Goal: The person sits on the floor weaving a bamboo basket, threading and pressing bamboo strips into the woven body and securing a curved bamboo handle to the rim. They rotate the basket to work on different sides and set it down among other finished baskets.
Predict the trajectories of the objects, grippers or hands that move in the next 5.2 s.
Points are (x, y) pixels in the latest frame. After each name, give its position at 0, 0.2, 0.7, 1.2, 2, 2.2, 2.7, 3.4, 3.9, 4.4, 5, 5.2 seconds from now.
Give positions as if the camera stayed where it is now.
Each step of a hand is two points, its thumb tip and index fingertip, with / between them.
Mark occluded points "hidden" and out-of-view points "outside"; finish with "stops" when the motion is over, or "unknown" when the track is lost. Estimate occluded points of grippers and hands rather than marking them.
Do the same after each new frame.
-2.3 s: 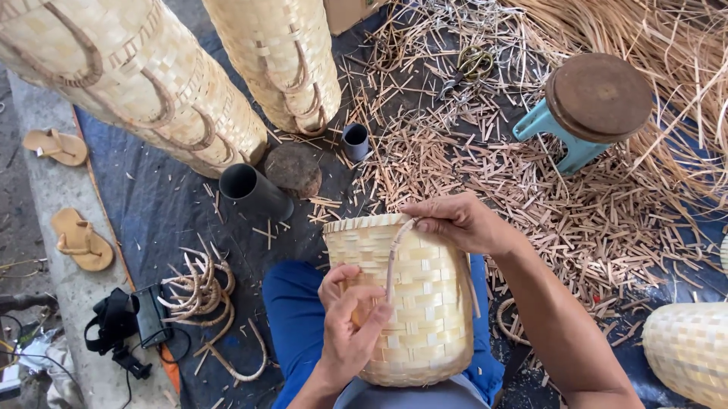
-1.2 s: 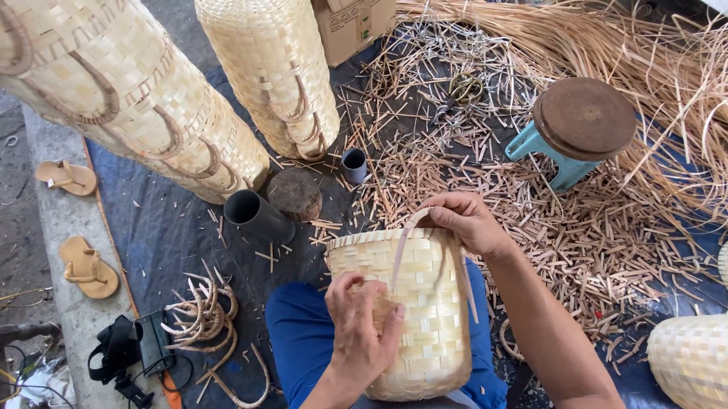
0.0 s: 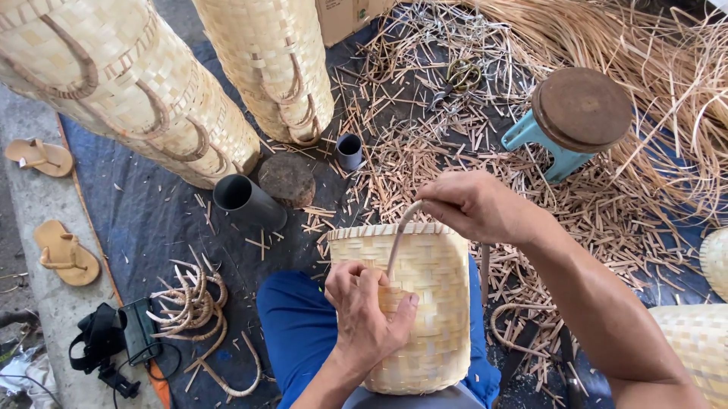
woven bamboo basket: (407, 309) (408, 307) (404, 306) (406, 307) (413, 308) (411, 308) (422, 315) (418, 318) (422, 316) (424, 310) (427, 303) (431, 299)
curved bamboo handle: (421, 204) (412, 214) (406, 213) (399, 226) (396, 220) (394, 221) (374, 218) (377, 225) (385, 229) (381, 229) (381, 228) (389, 228)
left hand: (415, 300)/(385, 281) (417, 302)/(384, 279) (412, 326)/(388, 305) (413, 319)/(379, 300) (367, 225)/(367, 221) (364, 226)/(368, 220) (347, 220)/(370, 220) (347, 225)/(367, 223) (359, 218)/(379, 214) (421, 306)/(408, 282) (447, 333)/(428, 315) (432, 323)/(409, 299)
right hand: (424, 210)/(417, 201) (414, 217)/(405, 209) (406, 217)/(398, 210) (395, 239)/(390, 233) (427, 280)/(406, 219) (425, 277)/(413, 223) (397, 236)/(419, 234) (397, 243)/(420, 237) (409, 246)/(430, 241) (400, 241)/(417, 244) (399, 242)/(415, 240) (413, 248)/(426, 241)

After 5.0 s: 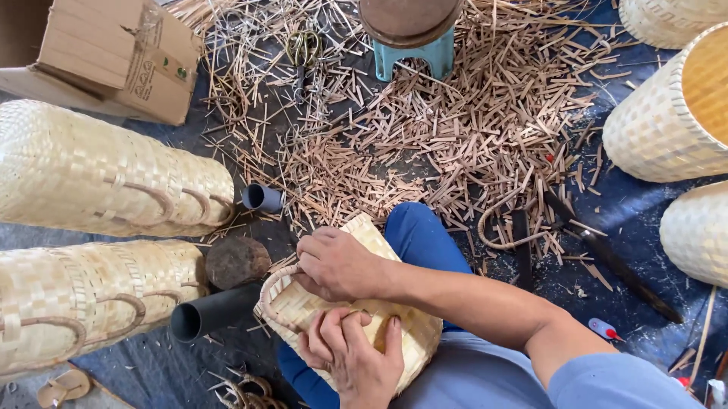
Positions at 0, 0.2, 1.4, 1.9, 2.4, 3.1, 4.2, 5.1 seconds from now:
woven bamboo basket: (355, 312) (352, 309) (340, 297) (398, 297) (386, 301) (377, 305) (363, 302) (356, 291)
curved bamboo handle: (270, 287) (272, 286) (252, 304) (319, 330) (310, 338) (326, 371) hidden hidden
curved bamboo handle: (480, 231) (480, 231) (480, 231) hidden hidden hidden hidden (426, 204)
left hand: (392, 321)/(362, 322) (365, 330)/(332, 325) (281, 341)/(277, 326) (337, 370)/(297, 355) (360, 365)/(345, 361) (277, 382)/(316, 335) (275, 287)/(301, 280) (270, 323)/(277, 307)
right hand: (298, 283)/(308, 270) (308, 281)/(313, 268) (314, 239)/(290, 212) (364, 259)/(346, 236) (357, 270)/(341, 244) (363, 286)/(335, 249) (381, 242)/(353, 216) (427, 219)/(427, 222)

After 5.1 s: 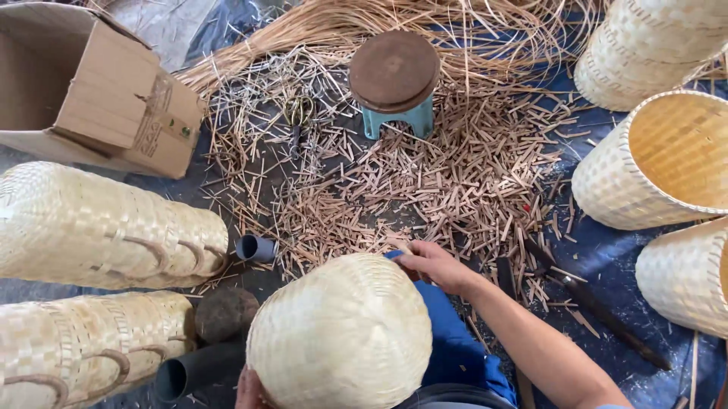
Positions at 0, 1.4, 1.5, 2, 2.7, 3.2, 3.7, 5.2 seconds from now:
woven bamboo basket: (339, 335) (343, 339) (343, 344) (338, 362) (336, 348) (354, 364) (354, 363) (345, 360)
curved bamboo handle: (400, 247) (391, 239) (402, 229) (341, 273) (278, 262) (270, 298) (273, 308) (286, 268)
left hand: (249, 374)/(257, 356) (254, 344)/(265, 346) (261, 350)/(267, 358) (277, 358)/(278, 354) (256, 328)/(265, 327) (280, 337)/(286, 327) (300, 343)/(286, 321) (336, 358)/(298, 346)
right hand: (403, 261)/(404, 263) (411, 254)/(403, 252) (423, 231)/(414, 215) (348, 277)/(340, 266) (282, 265)/(278, 263) (277, 296)/(272, 295) (284, 313)/(281, 307) (294, 259)/(295, 266)

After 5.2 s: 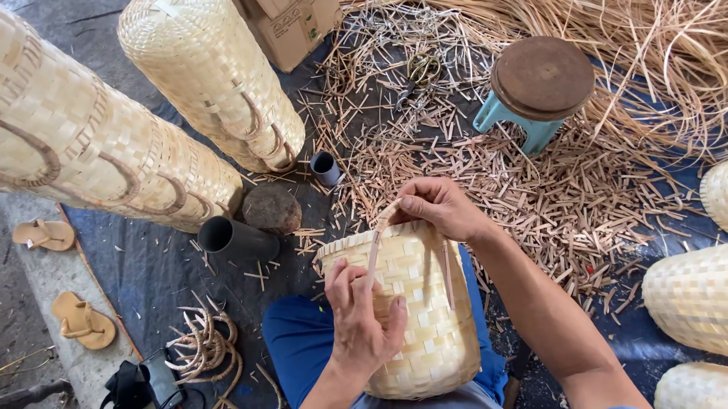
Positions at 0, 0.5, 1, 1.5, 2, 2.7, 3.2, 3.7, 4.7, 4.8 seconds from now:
woven bamboo basket: (407, 309) (408, 313) (407, 312) (408, 322) (393, 314) (400, 315) (401, 312) (399, 310) (408, 309) (405, 306)
curved bamboo handle: (403, 202) (401, 201) (386, 220) (373, 235) (351, 232) (340, 233) (321, 242) (330, 241) (347, 229) (346, 226)
left hand: (399, 303)/(373, 275) (402, 306)/(374, 290) (383, 299)/(357, 285) (373, 257)/(367, 238) (326, 240)/(339, 237) (310, 233)/(335, 246) (295, 243)/(334, 238) (299, 244)/(331, 236) (323, 229)/(341, 234) (323, 229)/(340, 236)
right hand: (405, 199)/(397, 206) (397, 205)/(391, 201) (381, 239)/(379, 232) (369, 247)/(360, 241) (401, 285)/(365, 232) (362, 246)/(382, 242) (343, 250)/(364, 241) (351, 250)/(370, 243) (362, 240)/(382, 235) (362, 237)/(382, 231)

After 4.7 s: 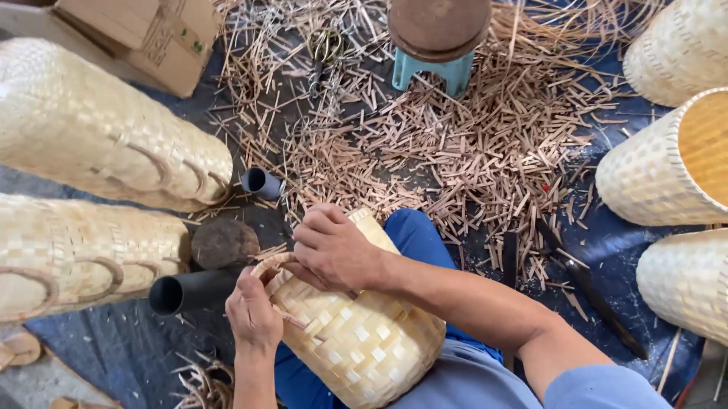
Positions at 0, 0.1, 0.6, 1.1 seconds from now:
left hand: (240, 276)/(275, 264) (240, 275)/(275, 267) (227, 289)/(273, 264) (228, 287)/(270, 270)

